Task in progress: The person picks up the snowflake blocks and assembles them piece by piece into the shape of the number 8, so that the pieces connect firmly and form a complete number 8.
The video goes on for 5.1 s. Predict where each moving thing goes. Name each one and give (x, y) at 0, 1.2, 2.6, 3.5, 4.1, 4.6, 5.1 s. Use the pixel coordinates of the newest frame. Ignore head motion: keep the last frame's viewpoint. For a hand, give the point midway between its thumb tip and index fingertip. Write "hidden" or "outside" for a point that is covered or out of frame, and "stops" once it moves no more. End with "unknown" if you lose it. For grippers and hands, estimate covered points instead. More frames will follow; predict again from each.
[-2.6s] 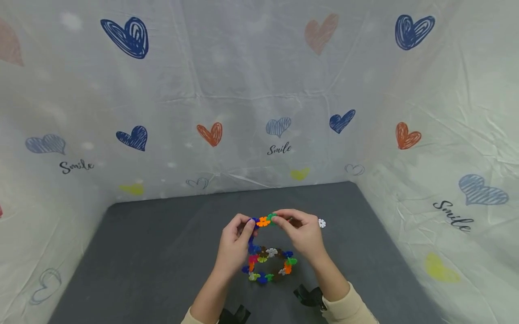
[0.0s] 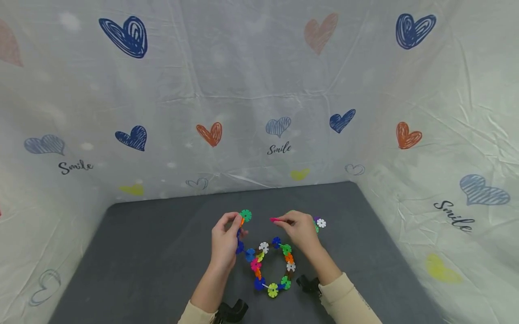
multicolored snowflake block assembly: (259, 260) (263, 263) (269, 267) (269, 268) (271, 268) (273, 273) (275, 280)
dark green snowflake block: (246, 215) (256, 219) (242, 224) (248, 227) (254, 228) (256, 236) hidden
pink snowflake block: (275, 220) (263, 220) (249, 218) (256, 224) (262, 229) (262, 231) (258, 233)
light green snowflake block: hidden (295, 213) (293, 216) (283, 215) (272, 226) (270, 227) (264, 228)
left hand: (240, 216) (251, 219) (238, 223) (246, 226) (252, 228) (255, 225) (256, 230)
right hand: (274, 225) (264, 220) (292, 218) (283, 215) (272, 227) (269, 226) (277, 235)

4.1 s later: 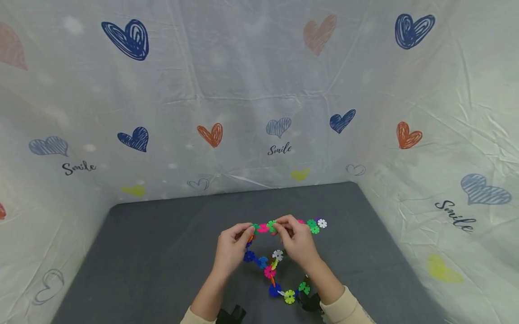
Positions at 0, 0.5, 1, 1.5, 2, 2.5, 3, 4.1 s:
multicolored snowflake block assembly: (272, 268) (273, 273) (275, 279) (276, 283) (283, 275) (282, 275) (282, 275) (286, 279)
dark green snowflake block: (255, 228) (256, 236) hidden hidden hidden (248, 252) (248, 252) (251, 257)
pink snowflake block: (263, 229) (262, 231) (258, 233) (253, 233) (253, 238) (253, 243) hidden (255, 249)
light green snowflake block: (272, 226) (270, 226) (265, 228) (258, 227) (259, 236) (258, 237) (256, 236) (260, 240)
pink snowflake block: (301, 222) (301, 222) (301, 222) (301, 222) (301, 222) (299, 225) (269, 235) (268, 239)
right hand: (273, 227) (269, 226) (278, 235) (290, 267) (289, 241) (298, 228) (269, 236) (268, 238)

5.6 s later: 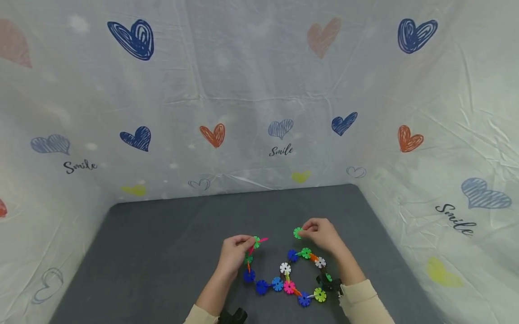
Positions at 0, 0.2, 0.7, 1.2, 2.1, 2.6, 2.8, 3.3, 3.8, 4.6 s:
light green snowflake block: (256, 242) (256, 242) (257, 242) (259, 243) hidden hidden hidden hidden (248, 248) (249, 251)
light green snowflake block: (298, 233) (290, 234) (275, 238) (274, 238) (264, 235) (262, 239) stops
dark green snowflake block: (312, 225) (312, 225) (312, 225) (312, 225) (311, 223) (310, 223) (309, 224) (303, 224) (272, 236) (269, 239)
right hand: (299, 234) (291, 235) (276, 238) (273, 238) (285, 231) (305, 223) (307, 225) (301, 228) (272, 239) (267, 241)

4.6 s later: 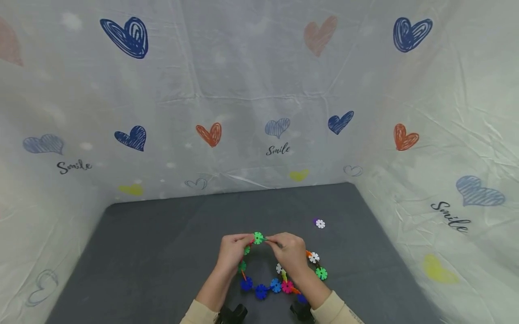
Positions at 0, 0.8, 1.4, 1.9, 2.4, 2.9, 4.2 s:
white snowflake block: (320, 223) (320, 225) (319, 226) (296, 226) (273, 244) (272, 240) (266, 240)
right hand: (264, 241) (299, 222) (320, 228) (298, 227) (274, 244) (273, 241) (304, 223)

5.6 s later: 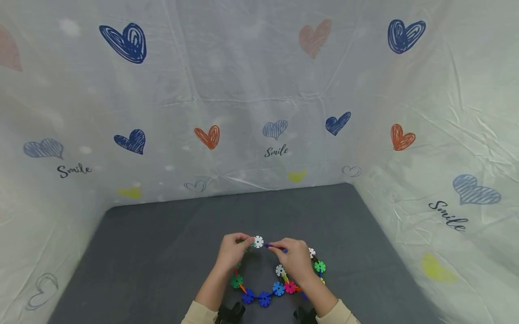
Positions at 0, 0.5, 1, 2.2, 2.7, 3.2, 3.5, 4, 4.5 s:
multicolored snowflake block assembly: (285, 281) (286, 281) (283, 282) (278, 255) (276, 256) (274, 256) (273, 257) (273, 255) (277, 254)
dark green snowflake block: (237, 282) (238, 284) (242, 284) (261, 294) (267, 297) (269, 296) (267, 298) (271, 294) (281, 294)
pink snowflake block: hidden (237, 275) (241, 275) (253, 289) (261, 291) (262, 291) (260, 292) (264, 289) (273, 291)
light green snowflake block: (239, 265) (239, 266) (240, 266) (247, 284) (255, 286) (256, 287) (254, 287) (257, 285) (265, 288)
pink snowflake block: hidden hidden hidden (243, 277) hidden hidden hidden hidden (261, 280)
light green snowflake block: hidden hidden (247, 252) hidden hidden hidden hidden hidden (258, 272)
dark green snowflake block: (251, 248) (251, 247) hidden hidden hidden hidden hidden hidden (261, 264)
white snowflake block: (258, 241) (257, 241) (258, 241) hidden hidden hidden hidden hidden (263, 256)
left hand: (252, 240) (252, 241) (253, 240) (256, 251) (261, 251) (262, 252) (262, 252) (264, 251) (257, 263)
right hand: (267, 246) (264, 246) (264, 245) (273, 252) (269, 252) (269, 251) (267, 253) (268, 251) (281, 240)

